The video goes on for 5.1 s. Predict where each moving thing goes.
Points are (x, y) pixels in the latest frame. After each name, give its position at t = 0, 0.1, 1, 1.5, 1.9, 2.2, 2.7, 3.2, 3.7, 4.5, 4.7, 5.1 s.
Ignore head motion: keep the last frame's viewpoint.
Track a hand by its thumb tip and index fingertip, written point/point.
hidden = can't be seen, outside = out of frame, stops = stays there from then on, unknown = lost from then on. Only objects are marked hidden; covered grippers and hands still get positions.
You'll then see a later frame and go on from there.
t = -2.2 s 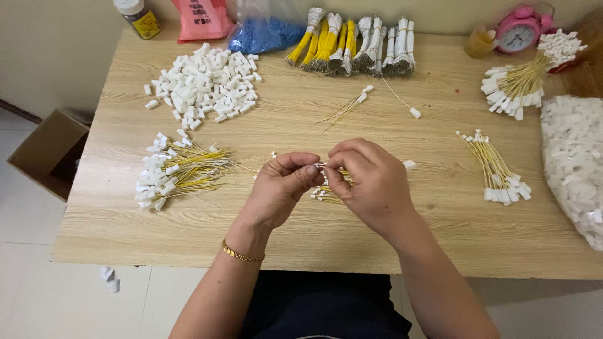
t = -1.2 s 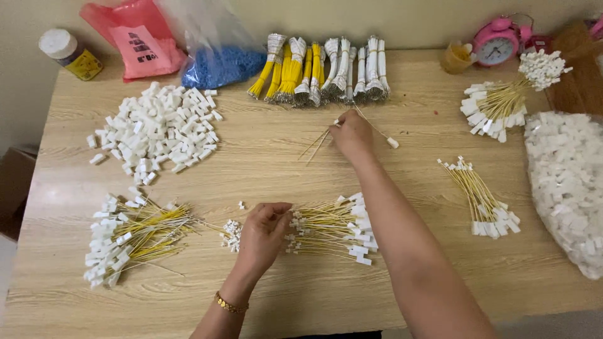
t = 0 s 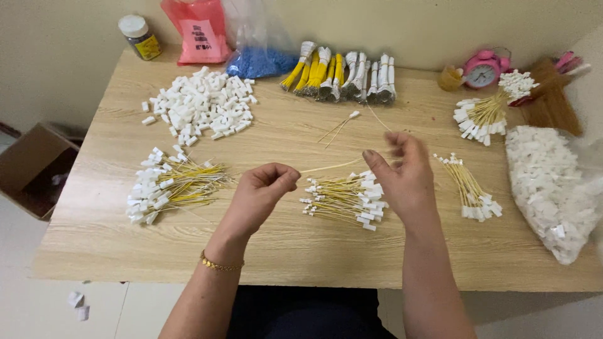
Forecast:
yellow and white wire pair with white plug: (339, 166) (338, 171) (340, 174) (339, 173) (346, 175) (344, 181) (346, 187) (349, 186) (346, 186) (347, 185) stops
tiny white connector: hidden hidden hidden hidden hidden hidden (308, 175) (314, 177) (318, 179) stops
left hand: (295, 175)/(297, 176) (301, 176)/(302, 177) (272, 168)/(259, 163) (267, 170)/(259, 162) (276, 164)/(269, 161) (302, 170)/(302, 160) (302, 176)/(308, 167) (309, 178)/(313, 170) (315, 180)/(317, 173) (311, 177)/(314, 173) (312, 178)/(315, 174) (316, 179)/(318, 173)
right hand: (365, 152)/(389, 139) (350, 158)/(363, 141) (320, 173)/(321, 175) (320, 174)/(320, 175) (328, 175)/(328, 175) (326, 178)/(327, 178) (328, 184)/(329, 182) (331, 181)/(333, 186) (327, 181)/(332, 187) (326, 183)/(330, 187) (328, 183)/(335, 191) (332, 180)/(339, 189)

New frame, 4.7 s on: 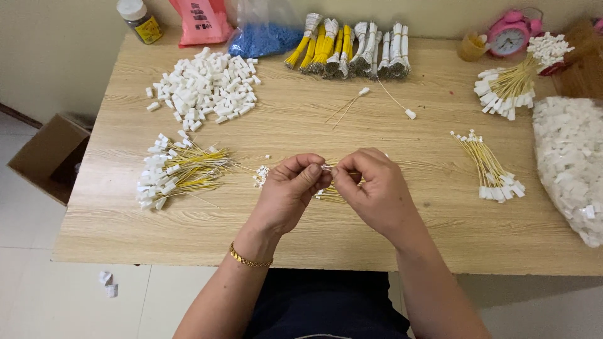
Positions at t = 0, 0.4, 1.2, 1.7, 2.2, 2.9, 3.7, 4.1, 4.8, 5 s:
yellow and white wire pair with white plug: (347, 105) (347, 105) (347, 105) (349, 104) (327, 132) (332, 155) (353, 173) (354, 170) (344, 175) (345, 177)
left hand: (318, 165)/(321, 160) (322, 166)/(325, 159) (324, 159)/(326, 155) (310, 155)/(311, 150) (331, 132)/(334, 116) (291, 163)/(293, 164) (288, 172)/(278, 155) (272, 160)/(267, 161) (302, 171)/(303, 163) (301, 169)/(304, 163)
right hand: (333, 171)/(340, 179) (338, 168)/(345, 177) (346, 143)/(346, 144) (365, 78)/(357, 90) (352, 130)/(350, 130) (355, 151)/(354, 139) (333, 170)/(333, 172) (334, 167)/(335, 170) (320, 170)/(323, 168) (322, 173)/(324, 170)

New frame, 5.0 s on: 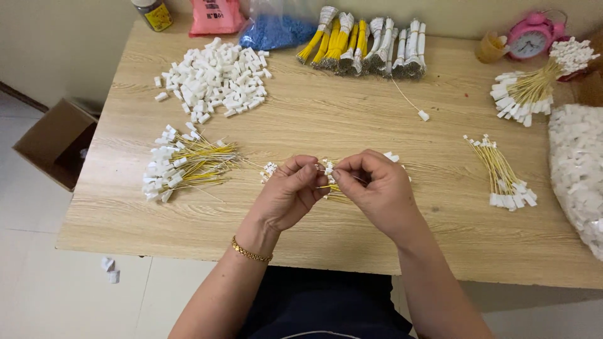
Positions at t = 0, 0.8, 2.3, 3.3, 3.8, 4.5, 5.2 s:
yellow and white wire pair with white plug: (358, 178) (359, 184) (359, 179) (361, 179) (379, 172) (377, 180) hidden
bunch of yellow wires with white plugs on both ends: (349, 181) (349, 181) (349, 181) (349, 181) (349, 181) (349, 181) (366, 178)
tiny white connector: (317, 167) (320, 171) (324, 170) (325, 164) (328, 168) (334, 173) hidden
left hand: (313, 168)/(315, 161) (316, 174)/(319, 164) (321, 171)/(324, 161) (318, 163)/(324, 157) (322, 169)/(326, 162) (331, 173)/(331, 167) (327, 177)/(330, 167)
right hand: (335, 174)/(337, 170) (341, 171)/(341, 179) (341, 170)/(342, 172) (340, 178)/(337, 177) (350, 169)/(354, 176) (349, 168)/(351, 178) (354, 212)/(354, 172)

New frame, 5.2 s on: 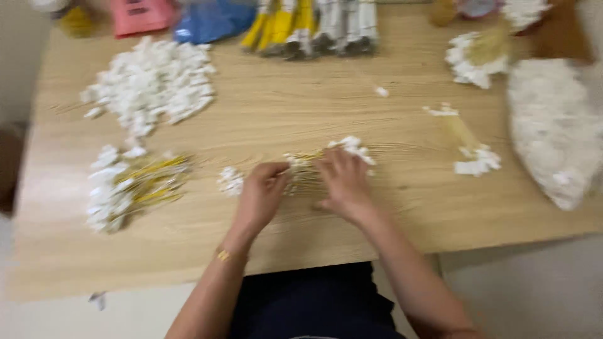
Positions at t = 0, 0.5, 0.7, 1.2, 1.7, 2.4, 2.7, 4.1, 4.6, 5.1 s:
bunch of yellow wires with white plugs on both ends: (330, 168) (363, 155) (416, 149) (433, 144) stops
bunch of yellow and white wires with single plugs: (134, 186) (134, 186) (134, 186) (134, 186) (142, 179) (147, 186) (139, 185) (235, 132) (292, 110) (285, 110)
pile of tiny white connectors: (231, 180) (231, 180) (231, 180) (231, 180) (231, 180) (223, 191) (223, 190) (238, 192) (260, 196) (263, 199)
left hand: (288, 175)/(289, 164) (267, 189)/(269, 179) (272, 190)/(275, 181) (265, 186)/(268, 178) (123, 197)/(100, 179) (141, 219)/(148, 153) (145, 200)/(141, 180) (244, 132)/(239, 130) (300, 118)/(304, 101) (253, 196)/(252, 184)
right hand: (323, 205)/(316, 163) (352, 160)/(356, 144) (405, 149)/(413, 141) (344, 177)/(348, 174) (400, 129)/(400, 120) (227, 204)/(221, 182) (244, 203)/(236, 190) (247, 214)/(243, 199) (267, 188)/(264, 180) (286, 136)/(287, 133)

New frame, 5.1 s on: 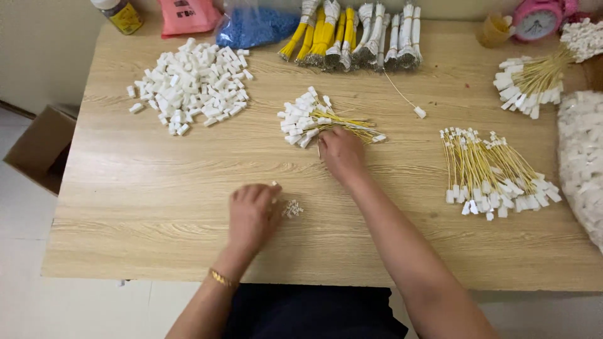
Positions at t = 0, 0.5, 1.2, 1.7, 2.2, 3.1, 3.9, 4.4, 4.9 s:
bunch of yellow and white wires with single plugs: (322, 121) (322, 121) (322, 120) (330, 116) (333, 112) (359, 117) stops
pile of tiny white connectors: (290, 208) hidden hidden (260, 195) stops
yellow and white wire pair with white plug: (363, 138) (363, 138) (357, 143) (384, 154) (372, 167) (367, 198) (343, 199) (333, 215) (322, 229)
left hand: (281, 203)/(281, 191) (284, 204)/(290, 194) (310, 150)/(304, 116) (310, 125)/(327, 114) (363, 132)/(314, 103) (353, 139)/(361, 129) (354, 206)/(356, 184) (319, 217)/(323, 211) (309, 226)/(311, 224)
right hand: (318, 147)/(320, 143) (324, 151)/(330, 149) (377, 146)/(375, 137) (395, 174)/(396, 162) (366, 194)/(365, 179) (378, 215)/(378, 201) (362, 199)/(359, 190) (360, 213)/(358, 205) (321, 224)/(315, 215)

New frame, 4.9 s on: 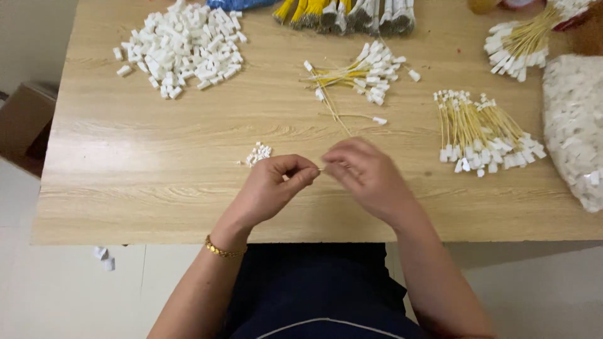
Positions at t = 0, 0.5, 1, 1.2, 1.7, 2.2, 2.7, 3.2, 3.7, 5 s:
yellow and white wire pair with white plug: (330, 169) (342, 165) (350, 166) (353, 166) (353, 168) (363, 160) (366, 158) (356, 160) (368, 157) (352, 175)
tiny white connector: hidden hidden hidden hidden (310, 150) (315, 155) (320, 155) (314, 148) (319, 153) (313, 167)
left hand: (315, 172)/(317, 172) (309, 167)/(307, 168) (296, 175)/(296, 176) (307, 166)/(308, 163) (303, 152)/(314, 142) (311, 156)/(315, 148) (316, 156)/(321, 149) (309, 150)/(315, 141) (315, 156)/(321, 146) (309, 169)/(312, 164)
right hand: (329, 165)/(323, 158) (318, 160)/(319, 159) (330, 161)/(329, 161) (334, 162)/(333, 163) (333, 163)/(335, 163) (338, 150)/(336, 159) (337, 149)/(338, 160) (331, 161)/(327, 154) (339, 151)/(341, 159) (322, 171)/(325, 168)

